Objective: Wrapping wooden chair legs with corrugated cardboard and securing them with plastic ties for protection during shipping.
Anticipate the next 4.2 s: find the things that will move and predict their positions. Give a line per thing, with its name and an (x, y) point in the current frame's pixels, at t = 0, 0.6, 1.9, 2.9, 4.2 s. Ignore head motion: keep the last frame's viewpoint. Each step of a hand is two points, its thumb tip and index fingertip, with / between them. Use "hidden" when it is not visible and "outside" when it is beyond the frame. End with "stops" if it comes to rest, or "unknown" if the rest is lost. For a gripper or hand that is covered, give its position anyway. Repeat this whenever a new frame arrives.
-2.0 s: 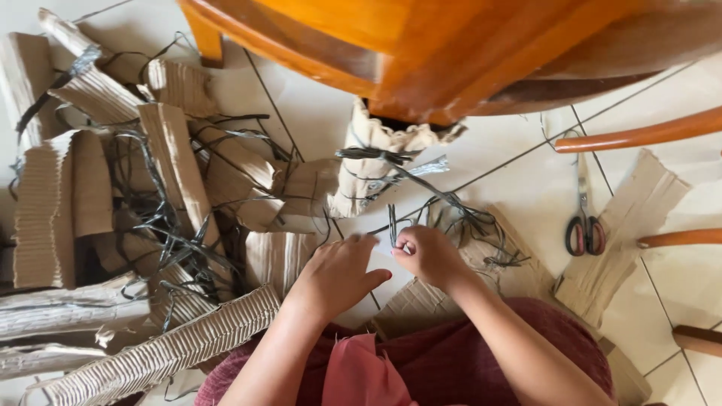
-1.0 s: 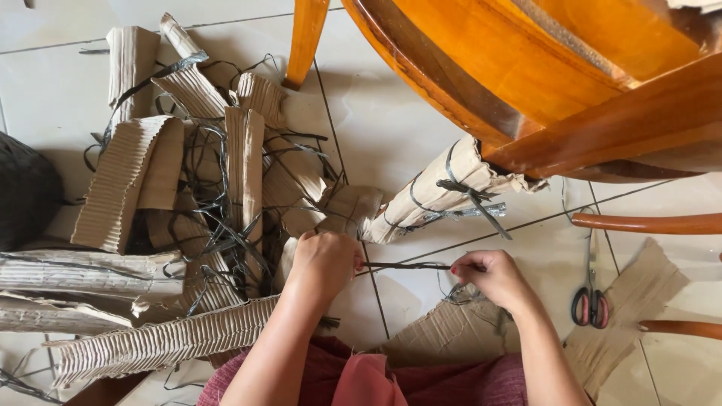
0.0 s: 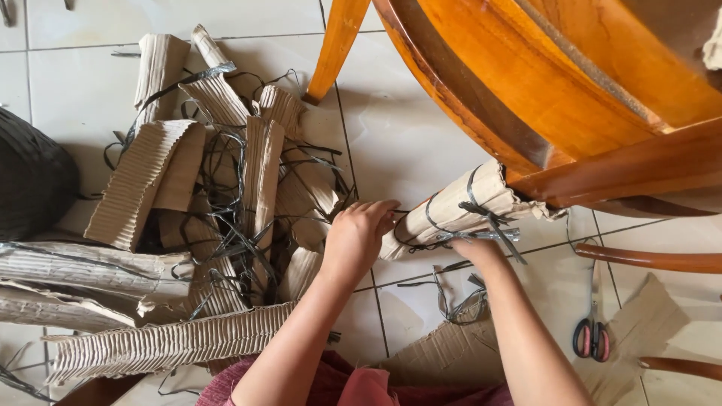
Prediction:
black plastic tie: (408, 217) (396, 244) (401, 220) (419, 260) (412, 247)
left hand: (396, 220)/(397, 205) (381, 250)/(375, 250) (383, 219)/(383, 226) (418, 250)/(413, 255) (406, 246)/(407, 258)
right hand: (447, 207)/(445, 204) (416, 264)/(413, 261) (431, 240)/(424, 252) (430, 299)/(421, 297) (411, 252)/(410, 249)

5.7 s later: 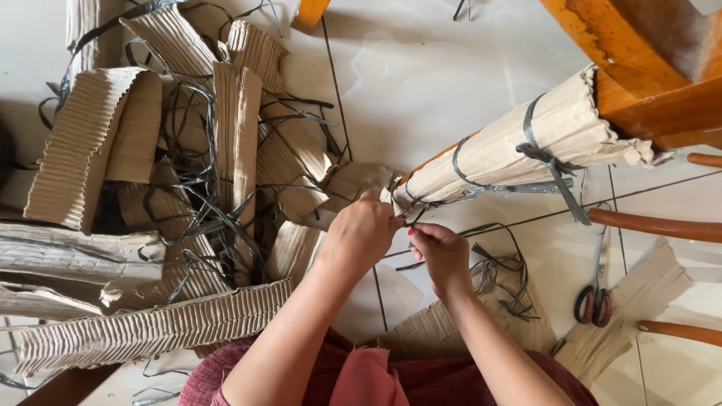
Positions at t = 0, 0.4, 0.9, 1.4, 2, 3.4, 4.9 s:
black plastic tie: (406, 214) (397, 214) (410, 211) (413, 209) (412, 213) (425, 208) (424, 217)
left hand: (396, 222)/(387, 224) (393, 169)/(398, 192) (358, 162)/(367, 186) (403, 216)/(400, 217) (400, 218)/(396, 224) (415, 231)/(417, 228) (420, 224)/(416, 218)
right hand: (408, 231)/(406, 230) (402, 248)/(390, 246) (446, 224)/(431, 229) (444, 229)/(432, 221) (415, 222)/(412, 223) (442, 213)/(440, 221) (431, 219)/(430, 213)

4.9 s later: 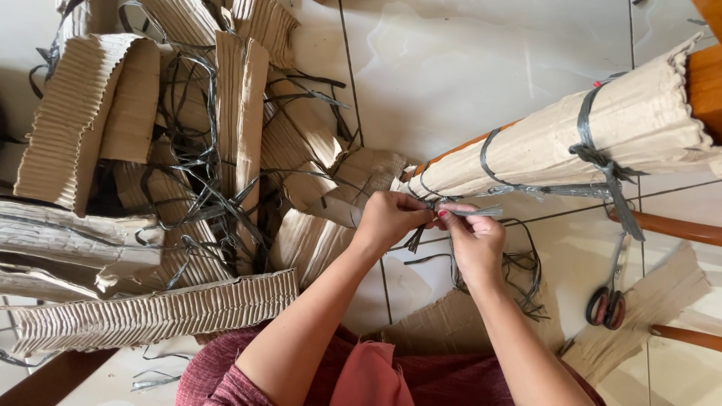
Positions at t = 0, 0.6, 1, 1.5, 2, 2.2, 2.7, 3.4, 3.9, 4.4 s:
black plastic tie: (434, 210) (429, 207) (430, 208) (430, 206) (430, 204) (433, 202) (436, 201) (432, 201) (417, 192) (424, 198)
left hand: (430, 217)/(425, 211) (426, 219)/(424, 213) (420, 220)/(425, 215) (425, 218)/(420, 209) (416, 214)/(413, 210) (409, 210)/(412, 210) (416, 212)/(410, 217) (396, 208)/(393, 193) (398, 191)/(406, 175) (403, 181)/(409, 176)
right hand: (441, 213)/(441, 207) (435, 211)/(440, 207) (430, 213)/(430, 210) (430, 222)/(425, 212) (436, 215)/(429, 212) (445, 211)/(441, 211) (455, 204)/(450, 208) (462, 213)/(478, 196) (395, 194)/(417, 173) (404, 183)/(409, 178)

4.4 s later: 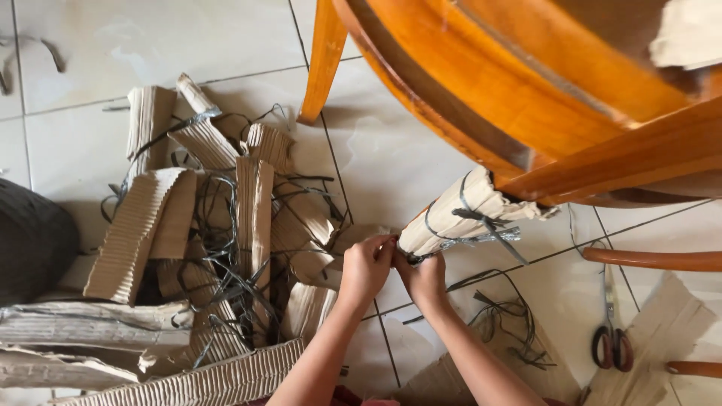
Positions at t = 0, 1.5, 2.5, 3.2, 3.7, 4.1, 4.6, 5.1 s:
round wooden chair: (553, 101) (553, 101) (672, 38) (672, 46) (629, 69) (578, 55) (556, 36) (533, 7)
black plastic tie: (411, 256) (480, 275) hidden hidden hidden hidden hidden hidden
left hand: (388, 245)/(394, 239) (413, 287)/(424, 283) (420, 262)/(436, 256) (408, 223)/(372, 153) (394, 229)/(388, 181) (387, 235)/(387, 193) (388, 234)/(381, 188) (392, 241)/(387, 192)
right hand: (389, 246)/(394, 241) (485, 285)/(488, 270) (690, 186)/(622, 121) outside/(672, 207) outside/(639, 232) outside/(653, 206) outside/(641, 225) outside/(641, 199)

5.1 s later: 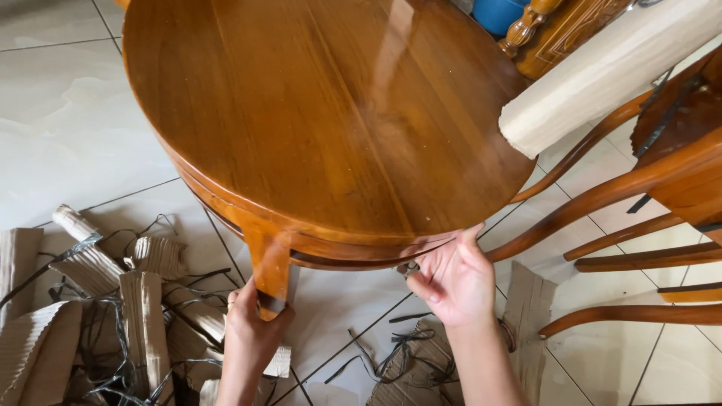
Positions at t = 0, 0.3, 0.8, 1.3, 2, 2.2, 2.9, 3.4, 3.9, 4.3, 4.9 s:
round wooden chair: (327, 118) (317, 115) (309, 121) (338, 120) (379, 135) (390, 203) stops
black plastic tie: (367, 359) (367, 359) (367, 359) (367, 359) (367, 359) (367, 359) (362, 341) (359, 342) (336, 357) (317, 344) (342, 359)
left hand: (287, 316)/(272, 274) (298, 315)/(275, 273) (295, 320)/(270, 284) (304, 311)/(282, 271) (335, 343)/(341, 306) (355, 368)/(361, 358) outside (350, 390)/(323, 381) (328, 341)/(322, 344) (282, 331)/(276, 333) (344, 356)/(337, 338)
right hand: (478, 221)/(420, 244) (477, 201)/(446, 198) (419, 261)/(374, 268) (405, 258)/(365, 236) (475, 253)/(454, 265) (431, 335)/(422, 327) (372, 351)/(375, 347) (361, 360)/(366, 360) (353, 351)/(342, 365) (353, 355)/(342, 370) (348, 350)/(341, 348)

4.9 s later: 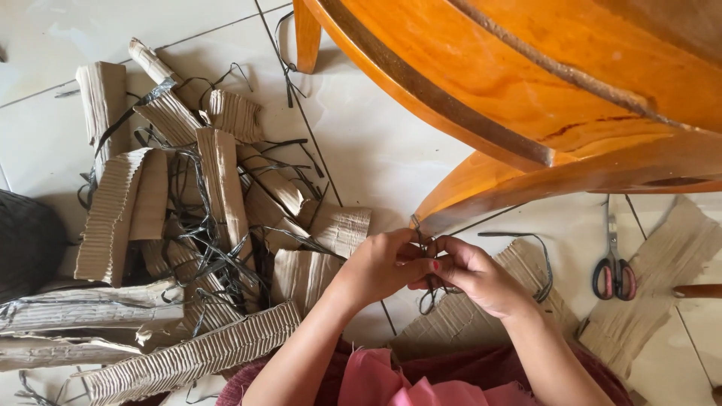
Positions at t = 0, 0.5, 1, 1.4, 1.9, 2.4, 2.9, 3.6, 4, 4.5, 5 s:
black plastic tie: (428, 271) (419, 264) (393, 256) (380, 275) (373, 268) (470, 334) (489, 314) (508, 294) (532, 362) (527, 358) (574, 343)
flat corrugated cardboard piece: (338, 230) (338, 230) (338, 230) (338, 230) (355, 226) (423, 239) (491, 320) (447, 245) (522, 295) (486, 256) (537, 235)
left hand: (431, 269)/(423, 246) (403, 233)/(408, 226) (376, 242)/(372, 222) (456, 361)/(449, 361) (466, 356)/(463, 348) (377, 246)/(365, 173) (430, 271)/(430, 264) (437, 266)/(438, 230) (441, 301)/(444, 247) (410, 281)/(403, 268) (430, 295)/(450, 269)
right hand: (433, 262)/(424, 257) (438, 262)/(444, 254) (428, 296)/(413, 294) (386, 270)/(382, 263) (384, 265)/(381, 257) (497, 298)/(505, 278) (515, 281)/(488, 265) (464, 271)/(473, 251) (496, 300)/(508, 279) (496, 292)/(543, 258) (541, 270)/(577, 249)

